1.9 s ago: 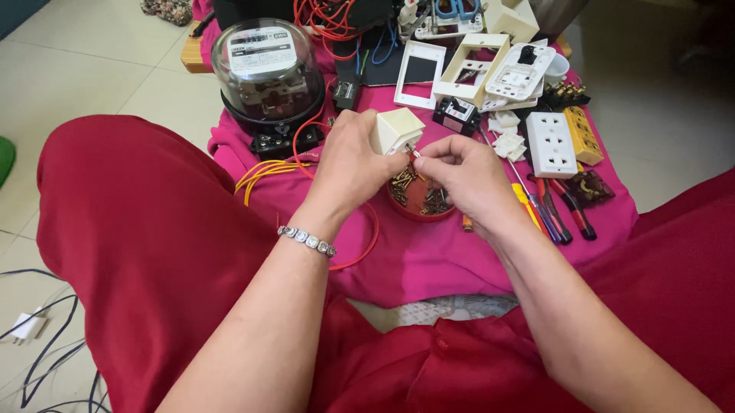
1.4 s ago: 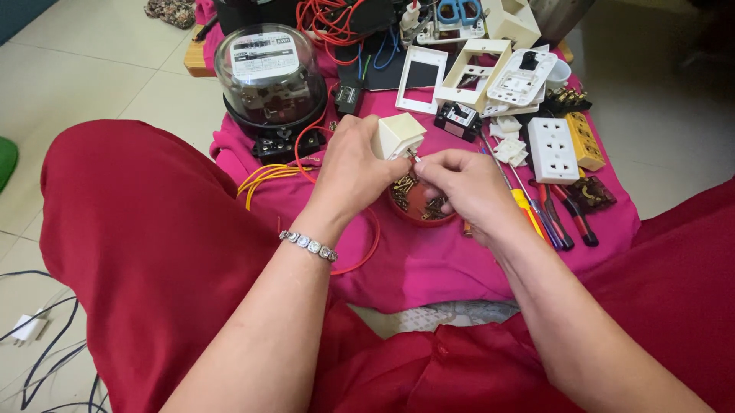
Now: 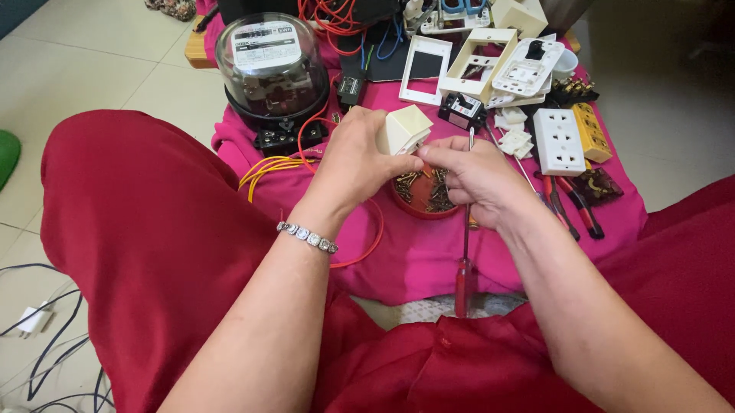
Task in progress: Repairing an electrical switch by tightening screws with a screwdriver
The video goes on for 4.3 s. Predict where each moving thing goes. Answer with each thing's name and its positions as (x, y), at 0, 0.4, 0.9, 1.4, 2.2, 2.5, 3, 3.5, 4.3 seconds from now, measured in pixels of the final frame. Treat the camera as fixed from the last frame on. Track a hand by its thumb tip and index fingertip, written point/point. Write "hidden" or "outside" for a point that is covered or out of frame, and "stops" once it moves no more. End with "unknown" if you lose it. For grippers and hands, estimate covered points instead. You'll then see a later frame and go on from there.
right hand: (422, 152)/(426, 155) (419, 144)/(422, 156) (419, 144)/(428, 154) (418, 150)/(426, 155) (417, 142)/(426, 157) (415, 144)/(424, 152) (420, 138)/(425, 153) (426, 131)/(429, 150) (418, 147)/(426, 149)

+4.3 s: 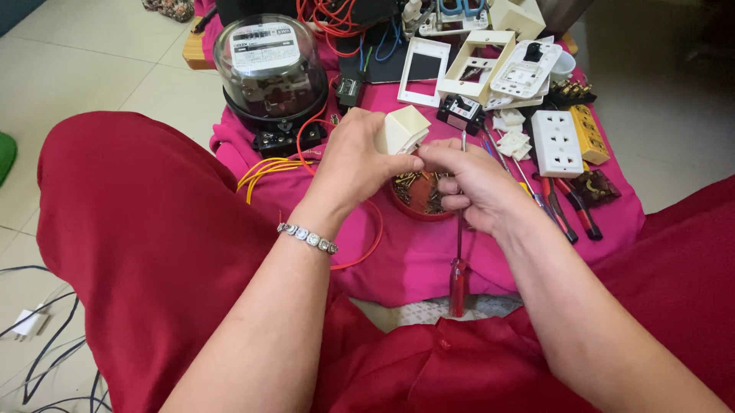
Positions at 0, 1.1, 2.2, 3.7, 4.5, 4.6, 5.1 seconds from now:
white switch box with faceplate: (403, 130) (404, 129) (405, 129) (381, 122) (357, 118) stops
red-handled screwdriver: (459, 229) (457, 229) (457, 229) (475, 230) (470, 234) (471, 235) (479, 256)
left hand: (420, 169)/(393, 144) (421, 168)/(394, 142) (418, 169)/(395, 144) (411, 136)/(376, 116) (320, 83)/(331, 96) (322, 84)/(331, 93) (328, 78)/(322, 99)
right hand: (417, 149)/(424, 151) (415, 153)/(422, 153) (419, 148)/(423, 154) (451, 148)/(461, 156) (445, 156)/(439, 177) (445, 167)/(437, 172) (435, 181)/(433, 180)

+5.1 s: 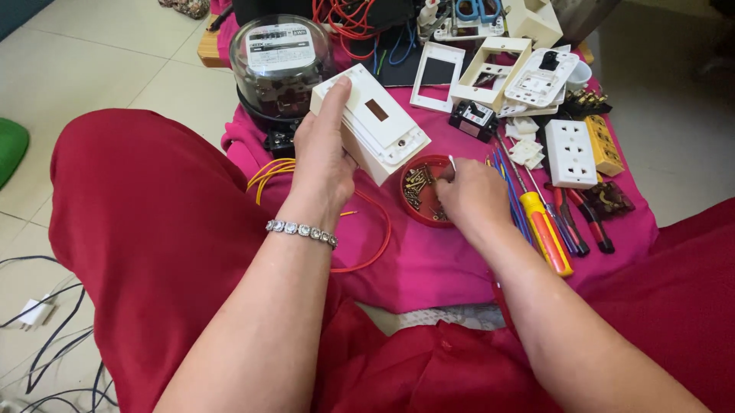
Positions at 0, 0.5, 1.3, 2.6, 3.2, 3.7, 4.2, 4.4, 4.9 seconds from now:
white switch box with faceplate: (371, 122) (369, 120) (366, 112) (396, 117) (383, 129) (382, 125) (384, 125) (384, 125) (375, 109)
red-handled screwdriver: (487, 262) (490, 245) (494, 236) (532, 185) (492, 171) (452, 215) (447, 211) (448, 211) (433, 206)
left hand: (346, 77)/(337, 98) (339, 83)/(347, 94) (322, 82)/(349, 86) (411, 143)/(379, 99) (403, 136)/(371, 109) (409, 139)/(376, 111) (409, 140)/(377, 112) (409, 140)/(378, 113) (382, 130)/(370, 87)
right hand: (446, 185)/(443, 184) (455, 166)/(459, 179) (460, 149)/(443, 138) (584, 65)/(525, 96) (486, 160)/(474, 151) (451, 224)/(444, 188) (447, 212)/(439, 182) (448, 210)/(438, 182) (450, 210)/(416, 189)

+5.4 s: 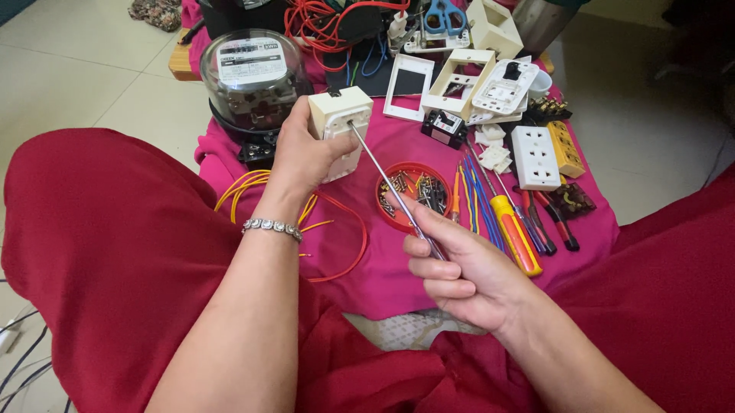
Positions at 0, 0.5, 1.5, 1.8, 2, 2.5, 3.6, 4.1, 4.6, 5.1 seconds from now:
white switch box with faceplate: (341, 130) (345, 128) (344, 135) (352, 135) (357, 134) (359, 133) (369, 133) (371, 133) (371, 135) (363, 130)
red-handled screwdriver: (411, 218) (413, 213) (436, 205) (429, 220) (425, 220) (427, 221) (432, 231) (437, 232) (439, 233) (444, 233)
left hand: (347, 146)/(332, 109) (352, 148)/(338, 111) (351, 148)/(339, 112) (359, 151)/(346, 115) (373, 156)/(350, 125) (374, 158)/(354, 128) (376, 160)/(359, 129) (378, 169)/(363, 131) (377, 167)/(362, 132) (379, 158)/(359, 123)
right hand: (424, 209)/(394, 193) (419, 219)/(400, 196) (447, 199)/(429, 201) (429, 240)/(427, 240) (430, 222)/(415, 234) (427, 218)/(418, 220) (427, 210)/(418, 221) (421, 213)/(415, 213) (420, 216)/(423, 210) (422, 201)/(413, 205)

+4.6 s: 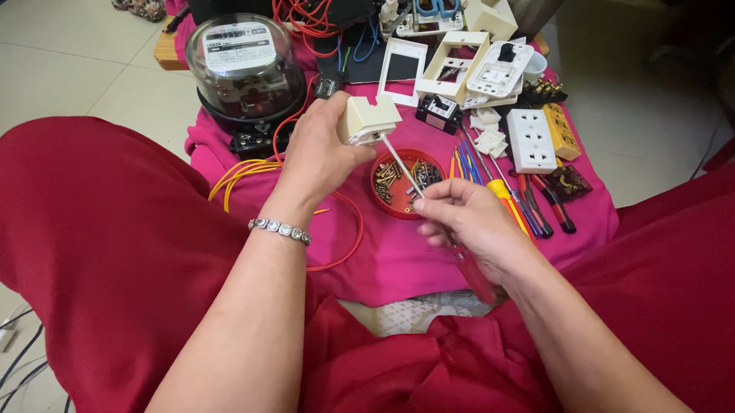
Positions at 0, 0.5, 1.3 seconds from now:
right hand: (419, 205)/(422, 199) (422, 189)/(412, 194) (417, 191)/(404, 193)

